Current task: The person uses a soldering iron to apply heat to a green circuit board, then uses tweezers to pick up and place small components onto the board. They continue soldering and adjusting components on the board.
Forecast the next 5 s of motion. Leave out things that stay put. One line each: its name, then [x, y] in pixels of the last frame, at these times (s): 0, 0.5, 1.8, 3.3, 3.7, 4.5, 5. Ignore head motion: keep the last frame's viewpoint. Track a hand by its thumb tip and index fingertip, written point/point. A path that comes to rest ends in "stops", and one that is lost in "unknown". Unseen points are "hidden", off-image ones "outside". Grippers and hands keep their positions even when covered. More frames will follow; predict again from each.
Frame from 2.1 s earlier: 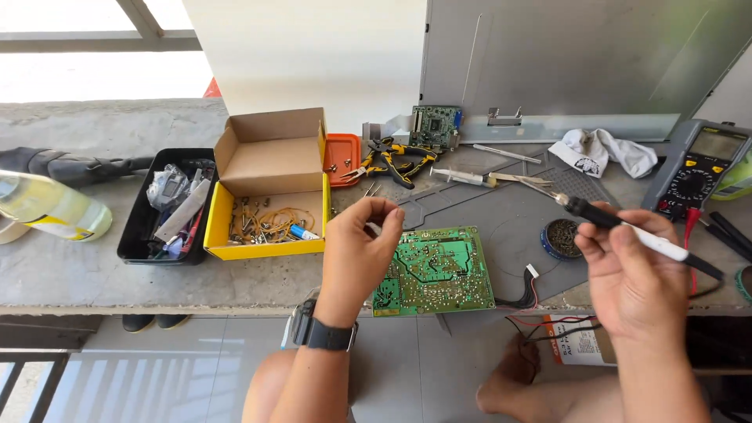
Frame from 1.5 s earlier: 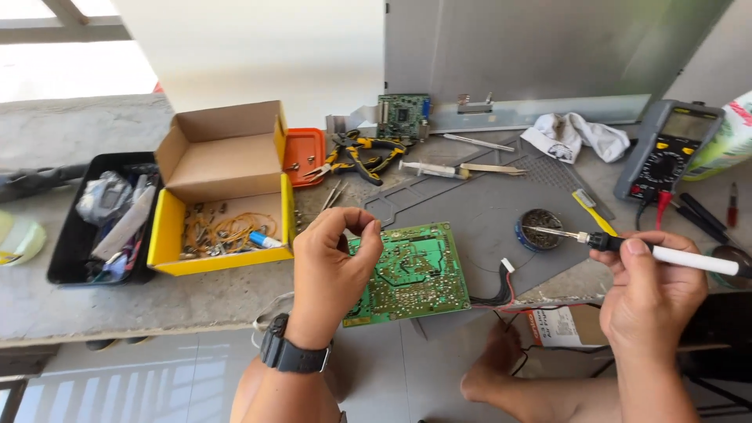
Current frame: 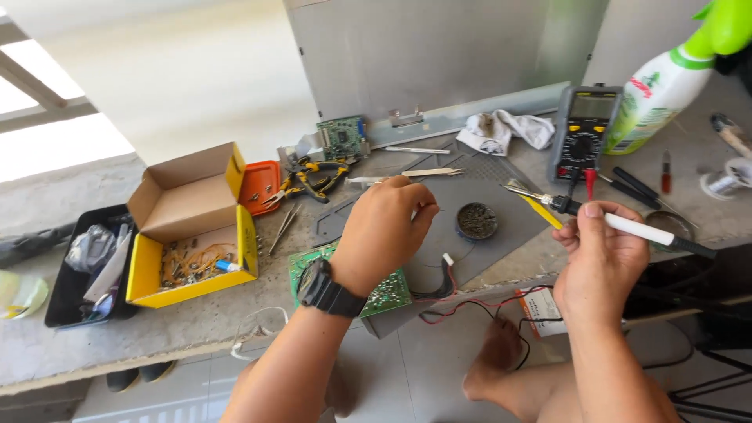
white and black soldering iron: [605, 219] [626, 217] [597, 215] [599, 218] [601, 218] [515, 236] [510, 238]
left hand: [431, 208]/[430, 213] [457, 211]/[456, 209] [453, 219]/[453, 217] [448, 221]/[447, 223] [445, 221]/[445, 221] [294, 241]/[298, 255] [317, 277]/[315, 284]
right hand: [588, 205]/[594, 209] [616, 200]/[621, 202] [585, 201]/[589, 201] [589, 202]/[592, 201] [590, 203]/[593, 201] [504, 238]/[500, 227] [481, 239]/[495, 224]

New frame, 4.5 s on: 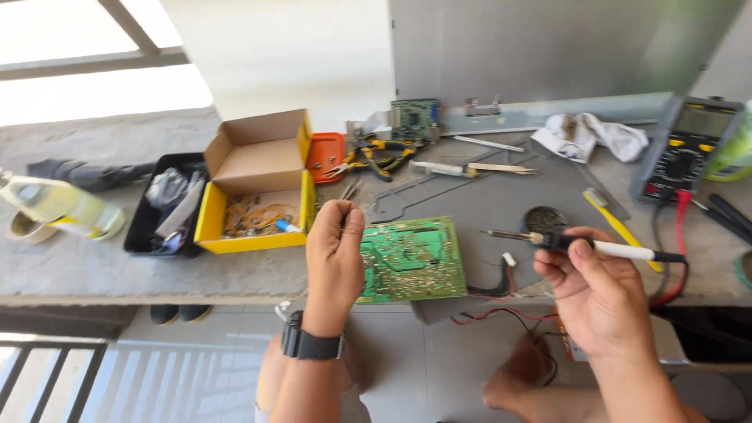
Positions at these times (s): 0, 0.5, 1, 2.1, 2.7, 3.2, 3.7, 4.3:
white and black soldering iron: [590, 246] [586, 246] [539, 269] [584, 250] [573, 253] [560, 249] [554, 244] [542, 252]
left hand: [360, 211]/[361, 226] [379, 250]/[376, 257] [359, 248]/[360, 252] [437, 301]/[434, 301] outside [506, 409]/[504, 416] [406, 300]/[401, 307] [345, 250]/[343, 257]
right hand: [577, 246]/[573, 234] [553, 242]/[571, 229] [511, 265]/[520, 247] [563, 241]/[565, 243] [556, 245]/[559, 247] [540, 241]/[543, 243] [534, 236]/[539, 239] [526, 248]/[525, 245]

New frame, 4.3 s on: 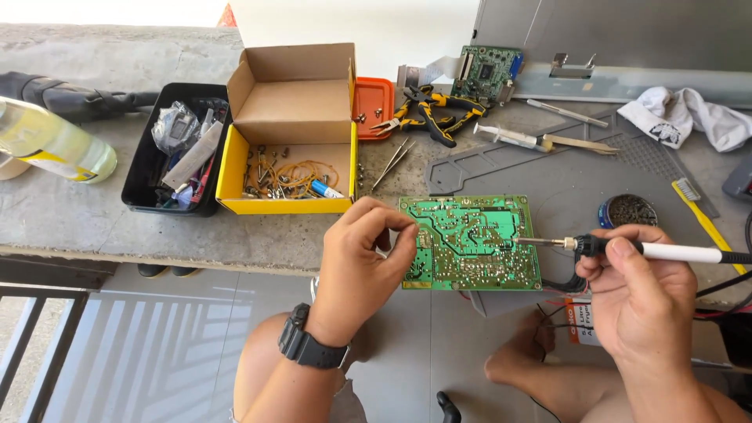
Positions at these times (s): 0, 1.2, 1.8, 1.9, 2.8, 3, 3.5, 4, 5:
white and black soldering iron: [640, 250] [622, 247] [614, 259] [615, 259] [612, 261] stops
left hand: [410, 228]/[410, 238] [434, 229]/[433, 230] [468, 228]/[464, 232] stops
right hand: [619, 243]/[617, 240] [599, 239]/[603, 235] [592, 247]/[593, 245] [590, 247]/[593, 245] stops

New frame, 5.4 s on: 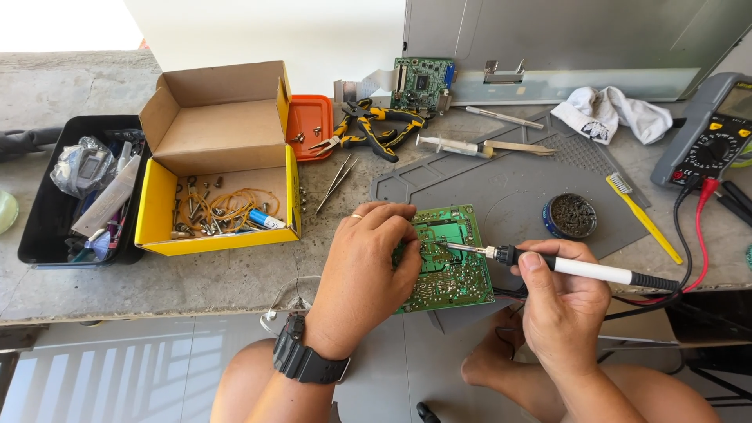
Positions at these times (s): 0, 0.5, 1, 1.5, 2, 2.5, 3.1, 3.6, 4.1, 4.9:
white and black soldering iron: [555, 264] [556, 264] [556, 264] [558, 264] [558, 264] [559, 264] [554, 264] [554, 264] [568, 250] [565, 246]
right hand: [531, 255]/[534, 251] [532, 255]/[535, 251] [532, 255]/[534, 251] [535, 255]/[537, 251] [533, 255]/[535, 251] [537, 255]/[539, 251] [531, 255]/[533, 251] [531, 255]/[533, 251] [545, 240]/[544, 240] [542, 236]/[542, 238]

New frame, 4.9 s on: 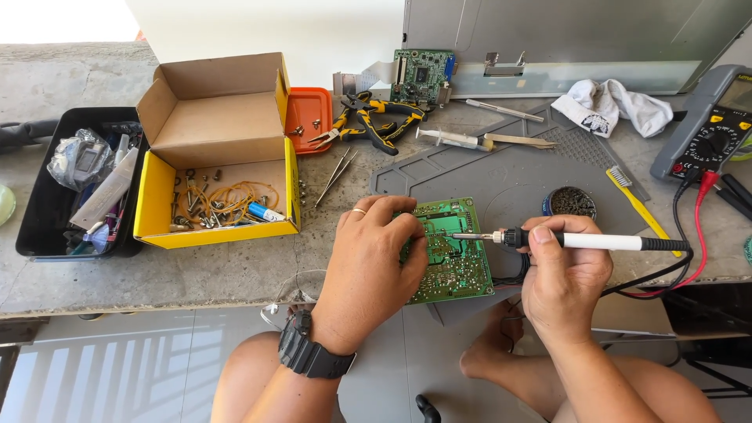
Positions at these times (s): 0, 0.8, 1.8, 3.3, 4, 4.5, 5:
left hand: [420, 239]/[418, 242] [420, 240]/[418, 242] [417, 238]/[417, 240] [422, 241]/[424, 239] [415, 219]/[417, 223] [422, 231]/[422, 237] [423, 233]/[423, 237]

